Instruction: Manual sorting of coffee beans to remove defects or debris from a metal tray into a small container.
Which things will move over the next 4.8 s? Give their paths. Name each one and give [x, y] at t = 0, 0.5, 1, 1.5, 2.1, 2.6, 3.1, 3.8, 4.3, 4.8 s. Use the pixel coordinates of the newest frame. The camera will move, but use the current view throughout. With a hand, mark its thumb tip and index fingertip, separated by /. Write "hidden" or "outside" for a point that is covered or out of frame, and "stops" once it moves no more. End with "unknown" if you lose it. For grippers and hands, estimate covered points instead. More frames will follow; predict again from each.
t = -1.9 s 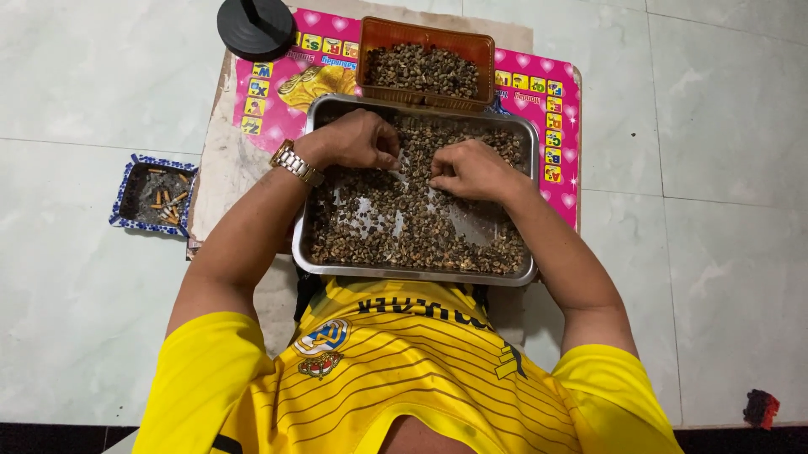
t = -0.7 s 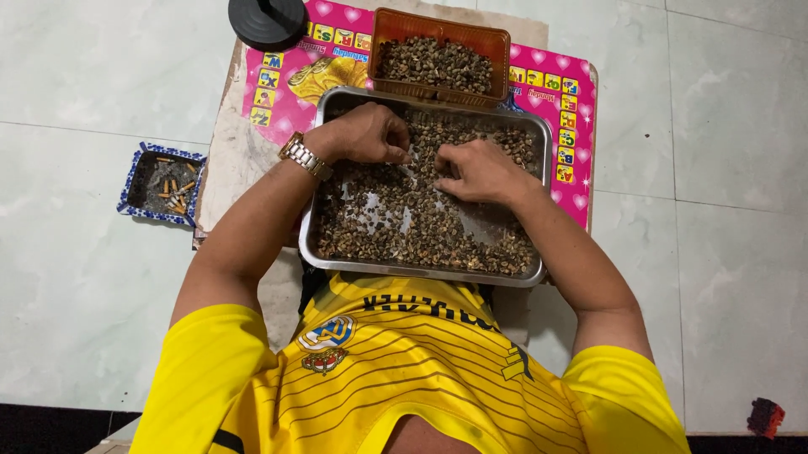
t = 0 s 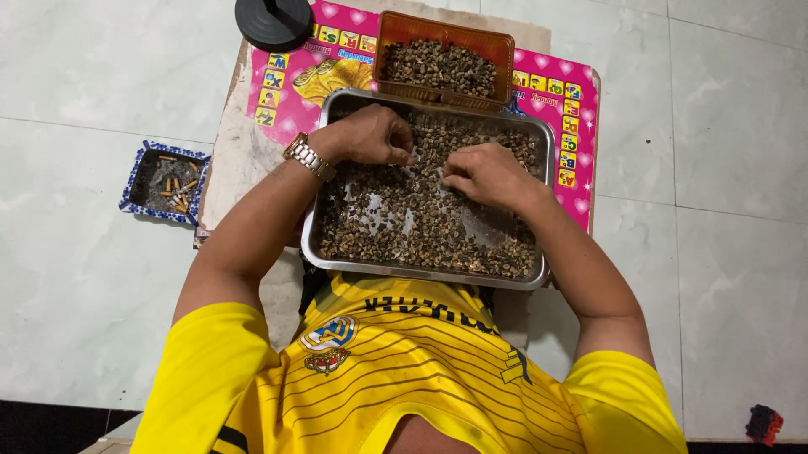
coffee bean: hidden hidden hidden hidden [442, 175] [441, 178] [479, 98] hidden hidden hidden
left hand: [411, 159]/[410, 154] [412, 157]/[412, 153] [411, 160]/[411, 156] [411, 159]/[413, 156] [411, 161]/[411, 158] [410, 198]/[414, 189] [418, 120]/[409, 135] [385, 190]/[383, 178] [389, 171]/[389, 180] [425, 53]/[430, 46]
right hand: [447, 182]/[455, 178] [443, 183]/[447, 174] [444, 187]/[447, 181] [446, 186]/[447, 180] [445, 180]/[451, 170] [448, 184]/[450, 179] [489, 97]/[481, 99] [456, 209]/[458, 175] [453, 197]/[442, 193] [476, 125]/[471, 124]

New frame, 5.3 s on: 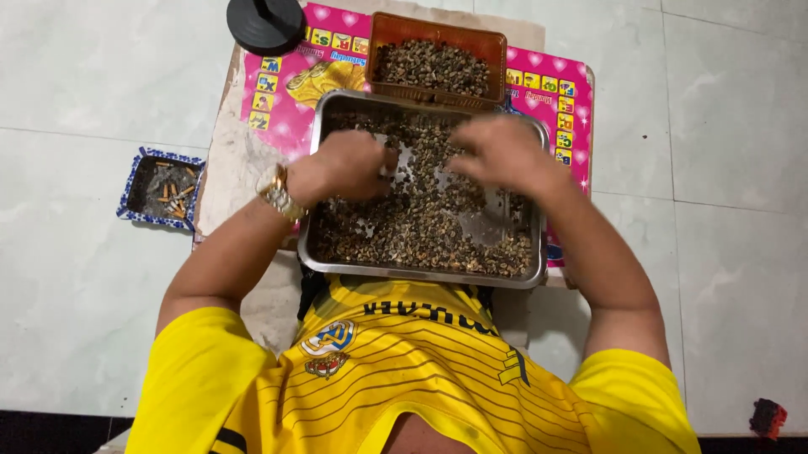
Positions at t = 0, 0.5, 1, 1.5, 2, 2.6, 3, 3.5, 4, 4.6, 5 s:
coffee bean: hidden hidden hidden hidden [440, 211] [441, 207] [468, 112] hidden hidden hidden hidden
coffee bean: hidden hidden hidden hidden hidden hidden hidden hidden hidden [430, 225] [465, 96]
left hand: [385, 186]/[385, 178] [394, 196]/[392, 199] [422, 47]/[426, 46] [376, 197]/[380, 186] [403, 205]/[401, 202] [434, 47]/[433, 53] [417, 109]/[412, 110] [383, 211]/[384, 201] [391, 193]/[391, 194] [400, 67]/[405, 77] [396, 142]/[391, 149]
right hand: [454, 165]/[457, 147] [452, 211]/[451, 207] [466, 132]/[465, 134] [454, 158]/[465, 142] [452, 216]/[453, 214] [459, 213]/[461, 215] [480, 109]/[468, 116] [445, 191]/[443, 176] [451, 221]/[451, 219] [448, 227]/[457, 227] [471, 97]/[474, 92]

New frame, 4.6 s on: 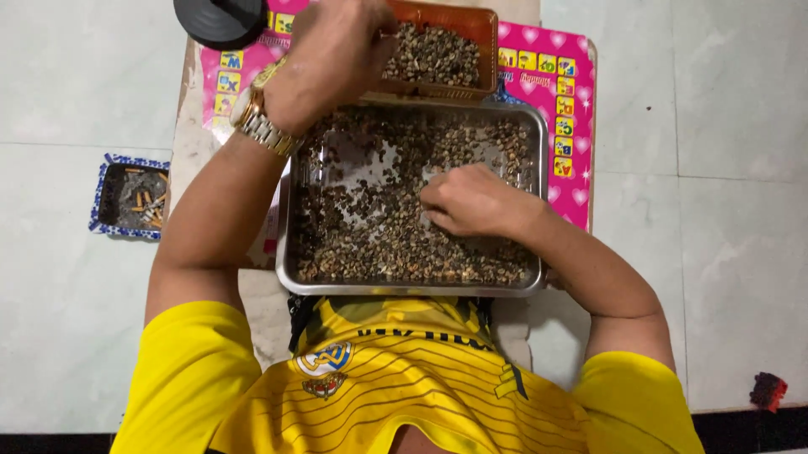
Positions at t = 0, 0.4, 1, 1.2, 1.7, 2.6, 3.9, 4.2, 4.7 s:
coffee bean: [423, 206] [455, 63] hidden hidden hidden hidden hidden hidden hidden
left hand: [382, 32]/[387, 44] [383, 118]/[378, 125] [391, 184]/[390, 179] [392, 187]/[387, 182] [394, 189]/[391, 188] [371, 177]/[375, 172] [425, 17]/[439, 19] [399, 86]/[401, 90] [390, 143]/[380, 147]
right hand: [442, 206]/[451, 206] [462, 64]/[465, 58] [434, 195]/[434, 186] [437, 194]/[440, 190] [443, 197]/[442, 193] [460, 188]/[458, 172] [462, 25]/[453, 0] [442, 124]/[439, 107] [437, 157]/[439, 153]

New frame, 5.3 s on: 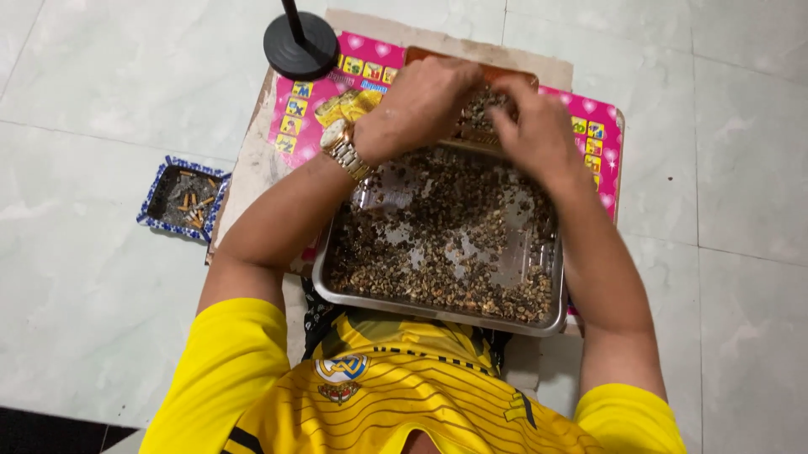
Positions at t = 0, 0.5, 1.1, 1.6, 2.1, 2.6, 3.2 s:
left hand: [463, 83]/[466, 87] [430, 201]/[434, 176] [438, 161]/[433, 166] [437, 147]/[440, 142] [417, 206]/[420, 200] [418, 267]/[410, 259] [436, 218]/[432, 227]
right hand: [496, 109]/[496, 86] [466, 214]/[464, 177] [463, 214]/[464, 210] [476, 164]/[481, 163] [490, 136]/[497, 110] [456, 269]/[456, 251] [460, 263]/[459, 262]

